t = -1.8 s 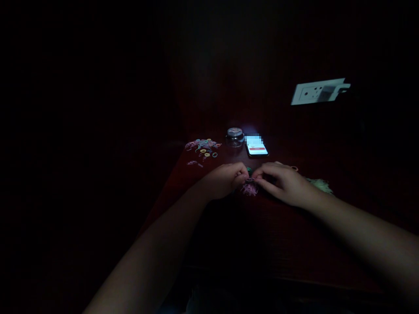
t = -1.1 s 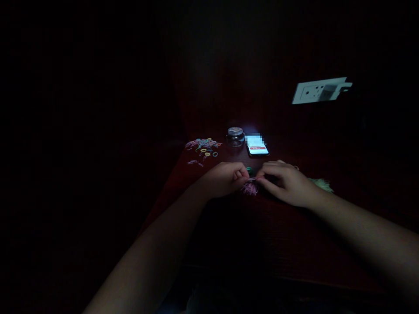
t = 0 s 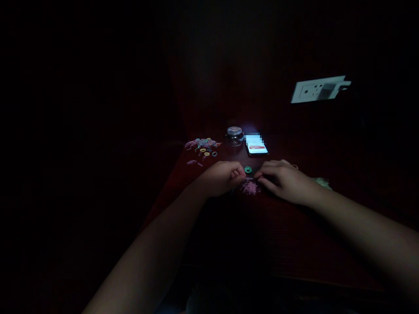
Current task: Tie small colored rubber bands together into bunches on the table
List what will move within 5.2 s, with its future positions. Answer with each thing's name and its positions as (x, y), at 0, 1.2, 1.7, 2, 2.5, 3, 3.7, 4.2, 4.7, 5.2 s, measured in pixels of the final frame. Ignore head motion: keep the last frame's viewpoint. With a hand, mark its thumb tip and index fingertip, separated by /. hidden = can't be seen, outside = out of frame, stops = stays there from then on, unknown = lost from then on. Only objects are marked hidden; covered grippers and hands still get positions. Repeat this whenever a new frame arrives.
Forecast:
left hand: (246, 178)/(244, 179) (246, 179)/(248, 178) (251, 180)/(252, 179) (246, 181)/(251, 180) (241, 179)/(248, 178) (242, 178)/(248, 179) (231, 171)/(235, 172) (193, 163)/(195, 161) (193, 165)/(191, 161) (190, 162)/(191, 160)
right hand: (260, 179)/(255, 179) (258, 181)/(255, 180) (255, 182)/(253, 183) (258, 179)/(256, 182) (258, 180)/(254, 180) (262, 179)/(261, 180) (263, 183)/(263, 187) (263, 187)/(262, 191) (258, 185)/(252, 183) (261, 181)/(254, 177)

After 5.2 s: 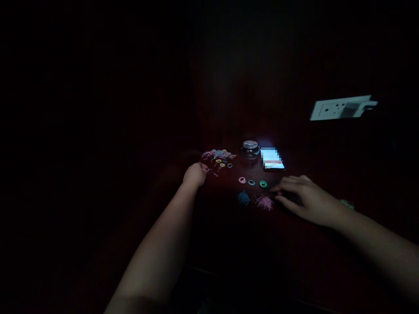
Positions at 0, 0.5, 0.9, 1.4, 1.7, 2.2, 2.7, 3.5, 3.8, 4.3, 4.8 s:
small purple rubber band: (207, 170) (266, 188) (272, 191) (298, 195) hidden hidden hidden hidden hidden hidden hidden
small tangle of purple rubber bands: (208, 172) (208, 172) (208, 172) (208, 172) (208, 172) (208, 172) (208, 172) (211, 172) (213, 172) (216, 169) (217, 170)
left hand: (206, 172)/(207, 170) (261, 189)/(259, 184) (259, 187)/(256, 181) (220, 171)/(218, 169) (252, 191)/(251, 194) (257, 199)/(258, 203) (251, 192)/(257, 195) (235, 177)/(240, 177) (212, 177)/(214, 173) (213, 169)/(215, 168) (215, 172)/(218, 167)
right hand: (277, 197)/(269, 193) (274, 193)/(270, 188) (281, 190)/(278, 193) (303, 195)/(298, 195) (307, 201)/(298, 200) (314, 175)/(306, 176) (343, 166)/(329, 170) (344, 165)/(336, 168) (383, 159)/(388, 160) (357, 168)/(357, 163) (341, 169)/(336, 167)

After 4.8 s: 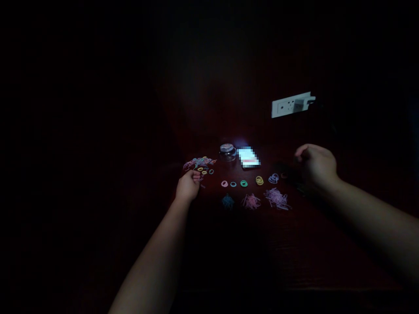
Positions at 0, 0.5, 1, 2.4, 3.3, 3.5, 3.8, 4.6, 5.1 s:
small tangle of purple rubber bands: (200, 178) (224, 173) (247, 178) (243, 179) (244, 180) (246, 181) (251, 184) (274, 188) hidden
left hand: (197, 181)/(200, 176) (222, 175)/(221, 169) (244, 181)/(245, 175) (241, 180)/(241, 177) (239, 181)/(241, 178) (241, 182)/(243, 179) (244, 185)/(247, 181) (246, 189)/(246, 181) (248, 192)/(247, 183)
right hand: (301, 156)/(296, 155) (264, 178)/(259, 178) (253, 181)/(250, 181) (271, 185)/(266, 186) (276, 187)/(284, 188) (268, 185)/(272, 184) (257, 193)/(254, 189) (279, 191)/(280, 193) (284, 201)/(286, 201)

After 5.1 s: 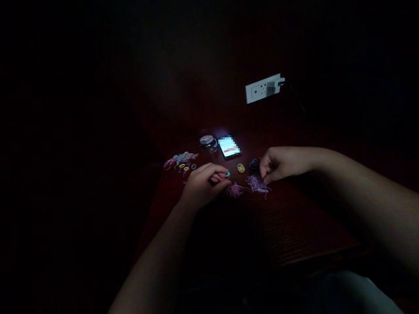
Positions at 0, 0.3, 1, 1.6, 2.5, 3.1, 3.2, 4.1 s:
thin lilac rubber band: hidden hidden hidden hidden (235, 181) (243, 178) (253, 177) hidden
left hand: (229, 182)/(228, 173) (229, 182)/(228, 174) (229, 181)/(229, 174) (228, 181)/(228, 174) (232, 184)/(230, 175) (232, 185)/(230, 175) (229, 184)/(228, 175) (172, 183)/(175, 178)
right hand: (265, 184)/(267, 184) (273, 196)/(266, 197) (252, 183)/(252, 185) (247, 186)/(248, 188) (240, 183)/(235, 181) (249, 177)/(251, 179) (256, 177)/(259, 177) (252, 163)/(256, 165)

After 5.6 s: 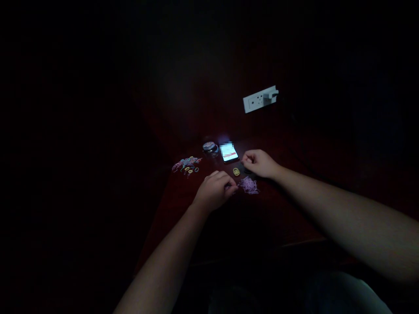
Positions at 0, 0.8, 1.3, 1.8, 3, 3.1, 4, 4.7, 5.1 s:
tangle of pink and blue rubber bands: hidden hidden hidden hidden (179, 171) (179, 171) (180, 170) (226, 173) (228, 175)
left hand: (238, 188)/(235, 188) (263, 190)/(250, 172) (258, 187)/(253, 179) (196, 177)/(195, 176) (182, 173)/(184, 177) (181, 172)/(182, 177) (181, 173)/(179, 175) (222, 175)/(224, 176) (227, 177)/(229, 178)
right hand: (243, 164)/(245, 166) (247, 156)/(249, 159) (246, 156)/(248, 159) (245, 159)/(248, 162) (243, 160)/(246, 164) (242, 160)/(246, 164) (240, 162)/(245, 166) (229, 177)/(226, 174) (229, 176)/(227, 177)

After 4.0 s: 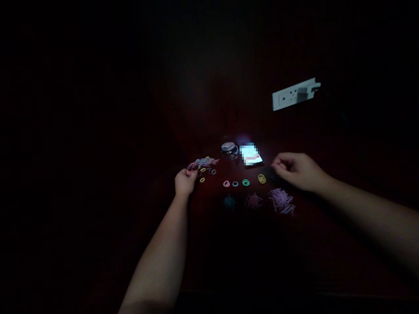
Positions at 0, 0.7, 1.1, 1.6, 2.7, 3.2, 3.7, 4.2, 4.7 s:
tangle of pink and blue rubber bands: (195, 172) (253, 181) (256, 183) (258, 183) (258, 183) (259, 184) (259, 179) (263, 179) (262, 174)
left hand: (196, 174)/(193, 177) (248, 182)/(249, 183) (255, 185)/(256, 187) (253, 187)/(258, 185) (257, 185)/(253, 185) (260, 189)/(256, 186) (266, 200)/(264, 197) (263, 195)/(264, 198) (280, 200)/(280, 201)
right hand: (272, 168)/(277, 173) (259, 186)/(254, 181) (259, 186)/(255, 185) (262, 181)/(260, 183) (262, 185)/(258, 183) (262, 185)/(260, 187) (264, 178)/(263, 180) (267, 178)/(265, 179) (267, 174)/(266, 176)

